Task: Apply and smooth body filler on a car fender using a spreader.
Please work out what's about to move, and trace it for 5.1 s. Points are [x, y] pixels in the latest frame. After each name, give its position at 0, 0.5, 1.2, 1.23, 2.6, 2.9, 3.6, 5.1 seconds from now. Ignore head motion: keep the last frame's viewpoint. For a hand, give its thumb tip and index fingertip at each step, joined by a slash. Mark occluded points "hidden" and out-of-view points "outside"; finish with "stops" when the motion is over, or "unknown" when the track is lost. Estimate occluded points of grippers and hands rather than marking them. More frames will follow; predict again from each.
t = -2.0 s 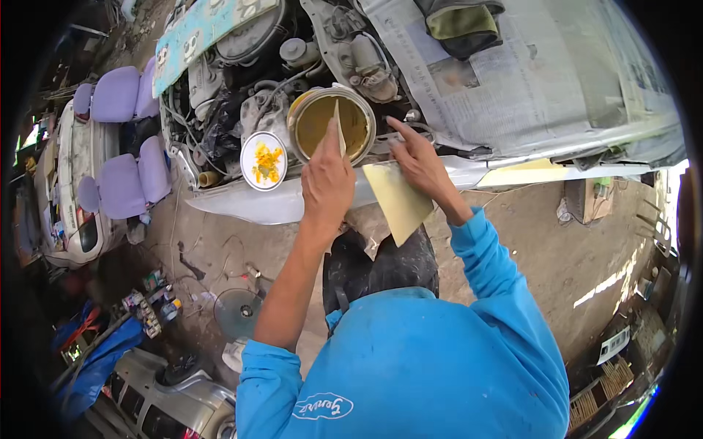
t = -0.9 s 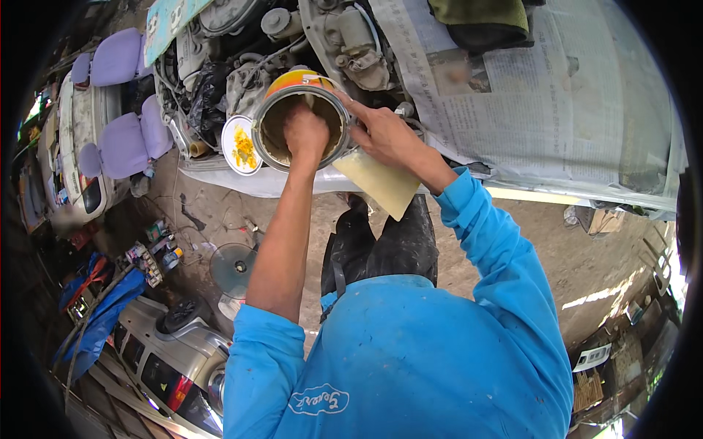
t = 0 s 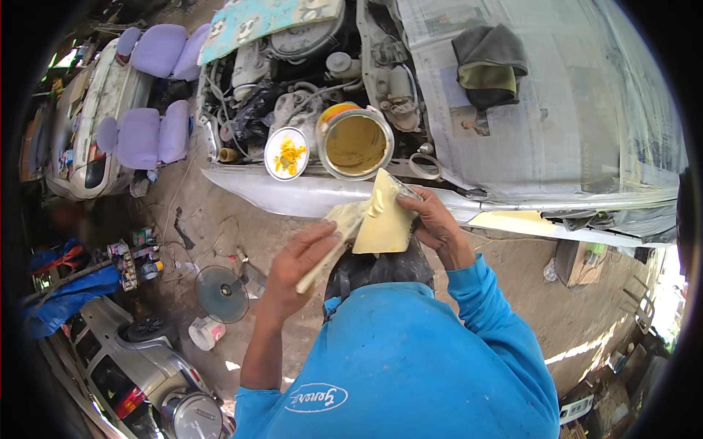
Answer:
pale yellow filler spreader: [338, 233] [274, 295] [179, 374] [175, 367] [235, 380] [242, 294] [265, 188] [279, 191]
pale yellow filler spreader: [386, 216] [314, 264] hidden hidden [203, 365] [332, 282] [363, 240] [341, 219]
left hand: [323, 263]/[339, 237] [275, 317]/[280, 305] [197, 393]/[181, 391] [200, 391]/[183, 388] outside [238, 348]/[240, 333] [284, 176]/[284, 166] [272, 191]/[280, 176]
right hand: [398, 198]/[388, 189] [314, 250]/[306, 242] [304, 282]/[293, 284] [296, 291]/[285, 289] [230, 404]/[206, 393] [336, 270]/[328, 261] [372, 221]/[364, 217] [347, 202]/[341, 203]

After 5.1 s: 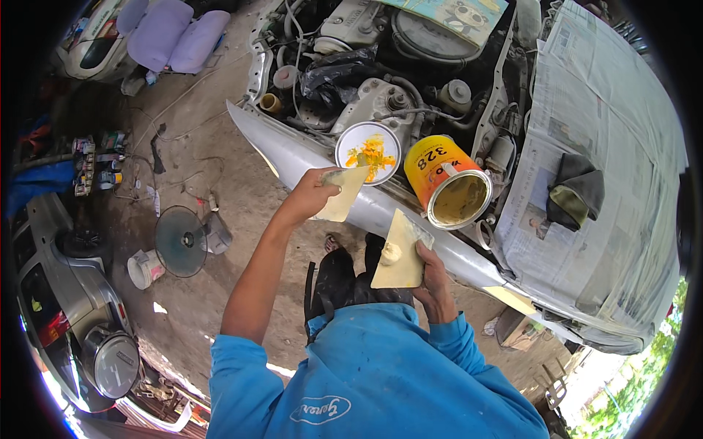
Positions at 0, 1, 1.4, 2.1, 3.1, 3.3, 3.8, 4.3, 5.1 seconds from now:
pale yellow filler spreader: [343, 192] [354, 181] [275, 230] [147, 243] [101, 137] [104, 128] [99, 129] [120, 206] [131, 268]
pale yellow filler spreader: [401, 252] [407, 245] [348, 228] [185, 229] [121, 118] [129, 110] [135, 125] [135, 221] [192, 291]
left hand: [337, 190]/[349, 175] [342, 201]/[361, 179] [285, 256]/[311, 240] [156, 264]/[154, 246] [102, 154]/[105, 127] [101, 151]/[106, 126] [95, 154]/[99, 131] [118, 236]/[126, 226] [125, 274]/[136, 275]
right hand: [418, 242]/[403, 234] [426, 236]/[409, 230] [358, 215]/[350, 212] [180, 214]/[189, 211] [119, 111]/[126, 113] [128, 99]/[137, 100] [130, 122]/[144, 119] [128, 231]/[143, 218] [183, 302]/[197, 282]

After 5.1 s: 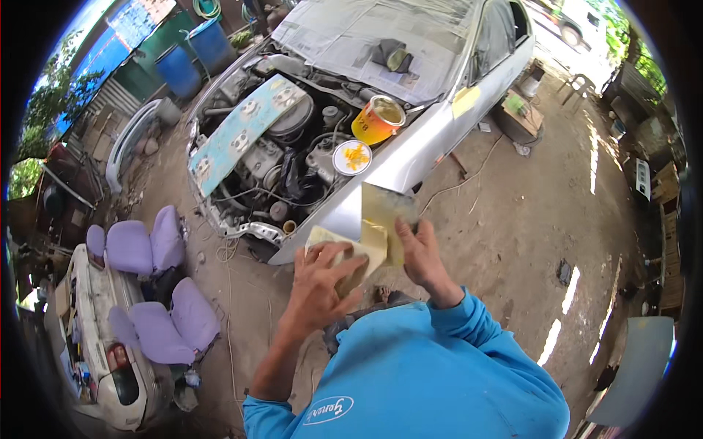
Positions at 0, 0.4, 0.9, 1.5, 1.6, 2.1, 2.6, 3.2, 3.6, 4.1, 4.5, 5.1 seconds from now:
pale yellow filler spreader: [346, 257] [334, 270] [345, 257] [352, 258] [353, 266] [350, 267] [360, 260] [352, 261] [333, 247] [342, 246] [353, 260] [350, 255]
pale yellow filler spreader: [387, 221] [389, 213] [387, 225] [379, 227] [383, 226] [408, 228] [406, 225] [416, 216] [397, 230] [393, 228] [414, 207] [397, 227]
left hand: [349, 289]/[353, 254] [350, 303]/[353, 274] [351, 285]/[354, 256] [369, 291]/[372, 260] [365, 298]/[370, 267] [356, 291]/[357, 260] [369, 287]/[376, 256] [363, 298]/[369, 266] [358, 280]/[356, 250] [362, 281]/[365, 252] [358, 290]/[363, 257] [363, 283]/[369, 253]
right hand: [392, 224]/[384, 227] [398, 211]/[384, 216] [396, 221]/[394, 222] [390, 229]/[385, 232] [394, 229]/[386, 230] [422, 221]/[406, 219] [417, 219]/[405, 222] [431, 217]/[416, 218] [416, 218]/[403, 219] [404, 221]/[395, 227] [427, 209]/[414, 210] [408, 220]/[397, 222]

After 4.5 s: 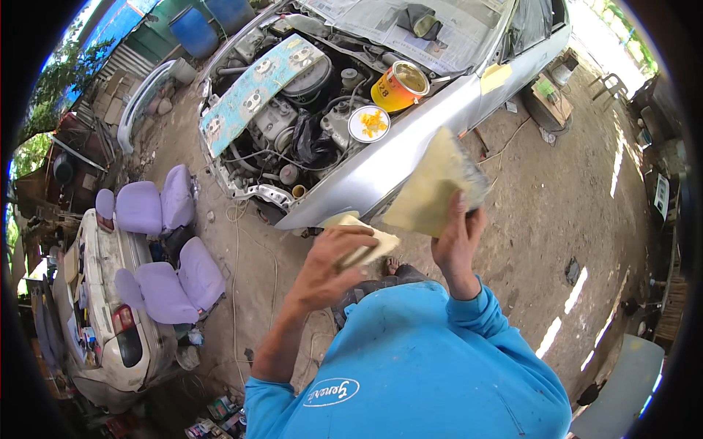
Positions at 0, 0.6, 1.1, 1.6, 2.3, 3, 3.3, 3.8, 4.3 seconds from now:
pale yellow filler spreader: [360, 240] [357, 233] [374, 233] [370, 252] [363, 285] [420, 358] [405, 349] [436, 274] [429, 273]
pale yellow filler spreader: [435, 189] [413, 206] [411, 201] [407, 215] [396, 237] [430, 297] [429, 283] [459, 228] [421, 217]
left hand: [362, 274]/[372, 237] [368, 265]/[379, 234] [394, 272]/[403, 240] [389, 284]/[385, 243] [398, 308]/[394, 281] [428, 363]/[416, 341] [434, 356]/[421, 337] [468, 286]/[453, 263] [457, 282]/[435, 264]
right hand: [449, 194]/[434, 191] [427, 201]/[414, 200] [421, 206]/[411, 210] [425, 201]/[415, 204] [409, 232]/[400, 237] [440, 287]/[425, 286] [444, 266]/[426, 272] [465, 213]/[457, 221] [427, 209]/[421, 217]

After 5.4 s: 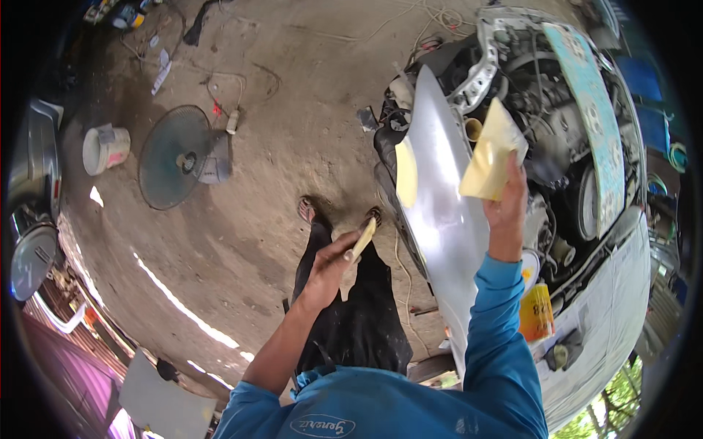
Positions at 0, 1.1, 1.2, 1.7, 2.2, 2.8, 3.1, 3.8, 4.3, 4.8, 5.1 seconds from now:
pale yellow filler spreader: [362, 239] [397, 166] [398, 165] [402, 164] [401, 162] [407, 187] [404, 203] [394, 166] [385, 181] [402, 164] [407, 172]
pale yellow filler spreader: [493, 151] [485, 119] [479, 117] [477, 110] [481, 105] [478, 104] [478, 103] [415, 132] [426, 130] [467, 107] [469, 107]
left hand: [356, 262]/[366, 235] [396, 185]/[407, 154] [400, 182]/[408, 153] [408, 182]/[411, 153] [405, 179]/[410, 150] [416, 209]/[421, 182] [405, 222]/[422, 205] [402, 190]/[409, 172] [397, 201]/[415, 183] [400, 182]/[412, 152] [407, 190]/[415, 159]
right hand: [511, 153]/[498, 140] [484, 102]/[462, 89] [478, 108]/[459, 88] [482, 107]/[457, 88] [482, 105]/[460, 86] [483, 101]/[456, 85] [483, 100]/[458, 84] [423, 124]/[418, 120] [434, 124]/[430, 118] [475, 99]/[470, 94] [477, 99]/[475, 95]

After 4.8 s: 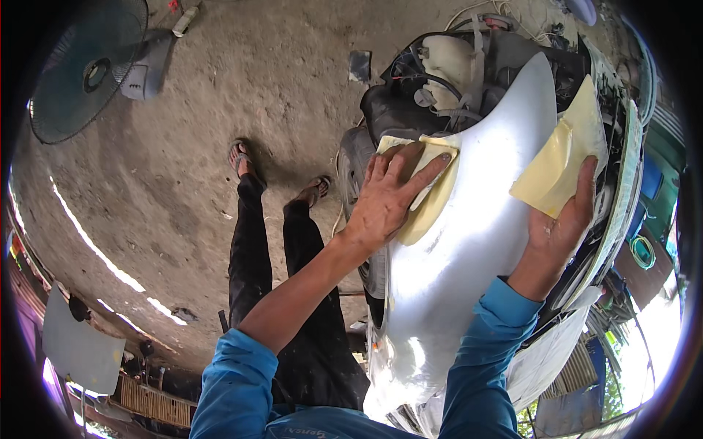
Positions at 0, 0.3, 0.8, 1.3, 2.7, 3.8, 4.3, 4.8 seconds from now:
pale yellow filler spreader: [417, 167] [419, 182] [417, 165] [416, 188] [362, 228] [424, 165] [390, 219] [414, 166]
left hand: [400, 191]/[445, 160] [405, 205]/[446, 174] [399, 194]/[442, 157] [412, 214]/[444, 192] [357, 251]/[386, 242] [427, 200]/[453, 167] [387, 243]/[420, 238] [402, 200]/[439, 172]
right hand: [593, 163]/[572, 138] [595, 165]/[575, 143] [590, 169]/[579, 145] [592, 165]/[586, 147] [577, 166]/[590, 147] [577, 168]/[592, 151] [553, 170]/[596, 149] [596, 164]/[588, 148]

